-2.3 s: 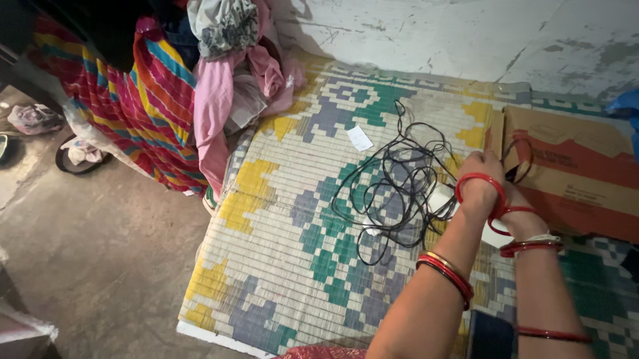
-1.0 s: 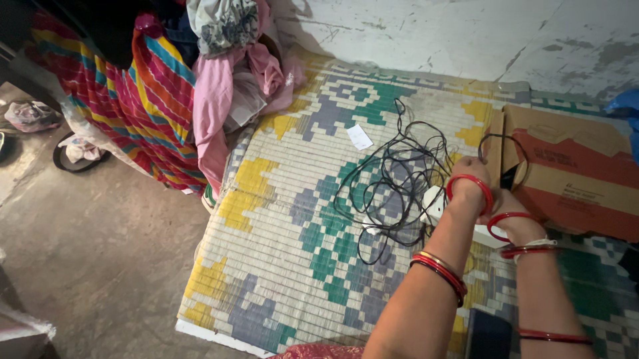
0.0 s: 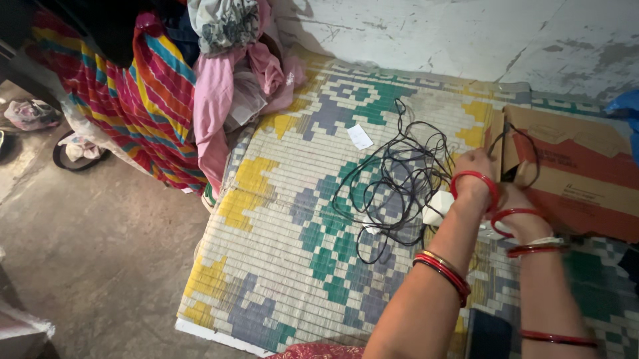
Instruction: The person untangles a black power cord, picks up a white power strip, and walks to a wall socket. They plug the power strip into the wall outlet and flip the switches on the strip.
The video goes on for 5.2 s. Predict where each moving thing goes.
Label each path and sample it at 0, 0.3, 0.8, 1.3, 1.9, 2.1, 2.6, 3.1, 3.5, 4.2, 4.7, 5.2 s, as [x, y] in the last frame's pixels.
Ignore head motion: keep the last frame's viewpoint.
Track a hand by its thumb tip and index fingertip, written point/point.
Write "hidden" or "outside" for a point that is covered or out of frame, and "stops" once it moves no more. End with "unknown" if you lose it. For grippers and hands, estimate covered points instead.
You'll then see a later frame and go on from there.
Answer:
white power strip: [454, 212] [475, 219] [477, 217] [455, 202] [474, 216] [472, 217] [472, 209] [475, 214] [465, 207] [490, 227] [494, 229] [465, 239]
left hand: [479, 149]/[489, 157] [480, 145]/[483, 150] [480, 158]/[482, 171] [485, 141]/[490, 146] [478, 167]/[471, 187] [466, 157]/[477, 176] [476, 140]/[484, 150] [489, 150]/[487, 173] [489, 128]/[498, 147] [494, 141]/[480, 153] [483, 156]/[509, 186] [493, 130]/[509, 147]
right hand: [482, 200]/[484, 200] [488, 200]/[494, 194] [501, 174]/[500, 166] [491, 196]/[491, 195] [506, 181]/[496, 174] [484, 191]/[485, 190] [499, 176]/[501, 172] [500, 162]/[499, 158] [497, 178]/[500, 178] [498, 203]/[487, 197] [513, 184]/[511, 180] [497, 181]/[497, 174]

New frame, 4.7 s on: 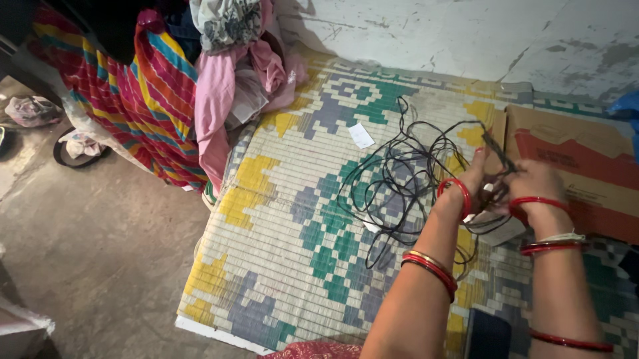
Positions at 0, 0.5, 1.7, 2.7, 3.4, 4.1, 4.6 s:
white power strip: [491, 224] [462, 235] [468, 223] [476, 222] [458, 214] [477, 228] [478, 236]
left hand: [480, 152]/[505, 182] [489, 125]/[505, 142] [483, 146]/[478, 163] [491, 152]/[505, 178] [474, 121]/[483, 136] [465, 125]/[499, 144] [480, 138]/[484, 161]
right hand: [509, 179]/[507, 175] [493, 176]/[493, 170] [517, 167]/[504, 170] [523, 150]/[508, 152] [483, 184]/[487, 176] [512, 159]/[512, 168] [500, 181]/[500, 193]

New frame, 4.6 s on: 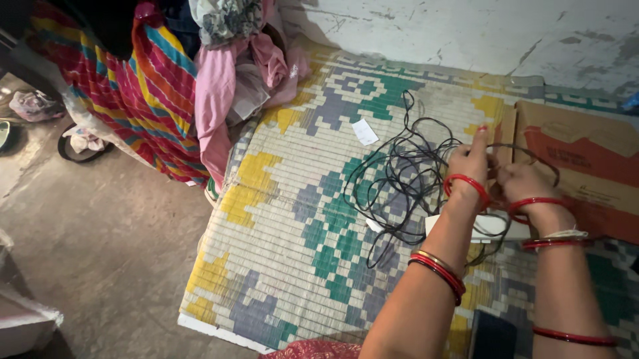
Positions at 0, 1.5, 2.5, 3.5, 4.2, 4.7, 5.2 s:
black power cord: [413, 179] [423, 178] [436, 177] [436, 176] [426, 175] [415, 190] [407, 181]
white power strip: [478, 228] [475, 256] [503, 260] [519, 245] [556, 201] [536, 135] [508, 110]
left hand: [481, 130]/[485, 154] [480, 209]/[460, 213] [477, 224]/[468, 218] [470, 251]/[463, 242] [505, 225]/[500, 224] [565, 172]/[567, 173] [521, 121]/[516, 118]
right hand: [501, 174]/[500, 186] [484, 222]/[480, 213] [504, 258]/[507, 260] [510, 252]/[514, 259] [523, 215]/[571, 210] [571, 179]/[589, 175] [515, 159]/[540, 136]

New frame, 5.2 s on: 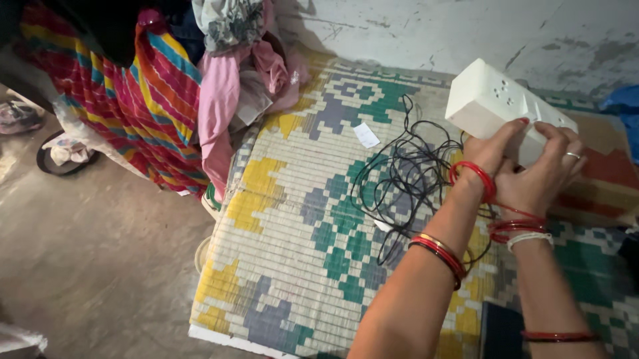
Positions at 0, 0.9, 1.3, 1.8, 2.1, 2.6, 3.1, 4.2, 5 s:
black power cord: [414, 182] [415, 165] [409, 168] [441, 174] [446, 177] [444, 187] [447, 185] [418, 193] [418, 198]
white power strip: [509, 112] [477, 82] [459, 80] [459, 91] [450, 92] [446, 111] [453, 93] [445, 115] [446, 116]
left hand: [521, 123]/[514, 120] [467, 88]/[461, 88] [453, 80]/[444, 82] [454, 99]/[443, 112] [447, 113]/[439, 121] [444, 145]/[441, 153] [452, 111]/[452, 98] [456, 120]/[454, 105] [449, 115]/[449, 103]
right hand: [516, 157]/[538, 136] [505, 93]/[491, 102] [484, 95]/[477, 101] [480, 99]/[471, 109] [470, 103]/[455, 111] [464, 123]/[452, 140] [464, 127]/[471, 121] [454, 147]/[482, 138] [486, 149]/[494, 150]

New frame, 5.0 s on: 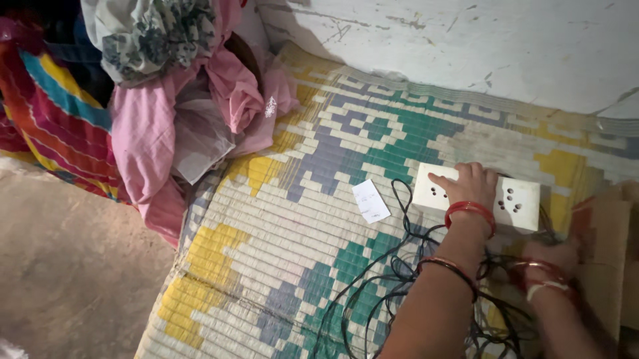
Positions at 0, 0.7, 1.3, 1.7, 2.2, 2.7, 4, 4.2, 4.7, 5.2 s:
black power cord: [424, 284] [425, 288] [465, 291] [456, 289] [467, 295] [420, 290] [438, 314] [437, 314] [445, 324] [448, 327]
white power strip: [477, 197] [476, 193] [478, 188] [480, 190] [487, 170] [485, 171] [463, 174] stops
left hand: [482, 190]/[485, 170] [482, 196]/[490, 168] [475, 190]/[477, 162] [470, 208]/[470, 156] [472, 177]/[455, 159] [497, 182]/[459, 194] [440, 194]/[426, 178] [435, 213]/[424, 192] [427, 241]/[416, 222] [420, 254]/[417, 245]
right hand: [533, 238]/[546, 239] [512, 228]/[525, 224] [524, 233]/[523, 229] [495, 220]/[502, 216] [489, 221]/[490, 221] [499, 222]/[491, 230] [463, 244]/[478, 228] [449, 245]/[457, 237] [430, 278]/[426, 258] [408, 288]/[411, 289]

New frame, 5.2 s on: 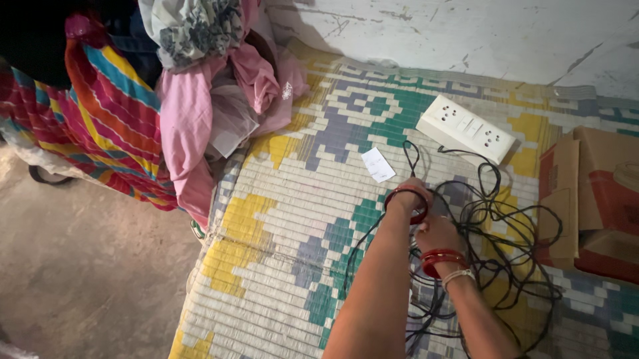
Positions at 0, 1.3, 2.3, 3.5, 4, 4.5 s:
black power cord: [459, 254] [443, 251] [431, 274] [453, 253] stops
left hand: [429, 201]/[425, 196] [432, 214]/[410, 226] [457, 224]/[447, 211] [423, 210]/[420, 204] [437, 219]/[424, 216] [456, 180]/[437, 164]
right hand: [424, 225]/[426, 227] [436, 221]/[434, 215] [431, 242]/[441, 217] [461, 214]/[451, 201] [442, 210]/[435, 204] [462, 205]/[458, 193]

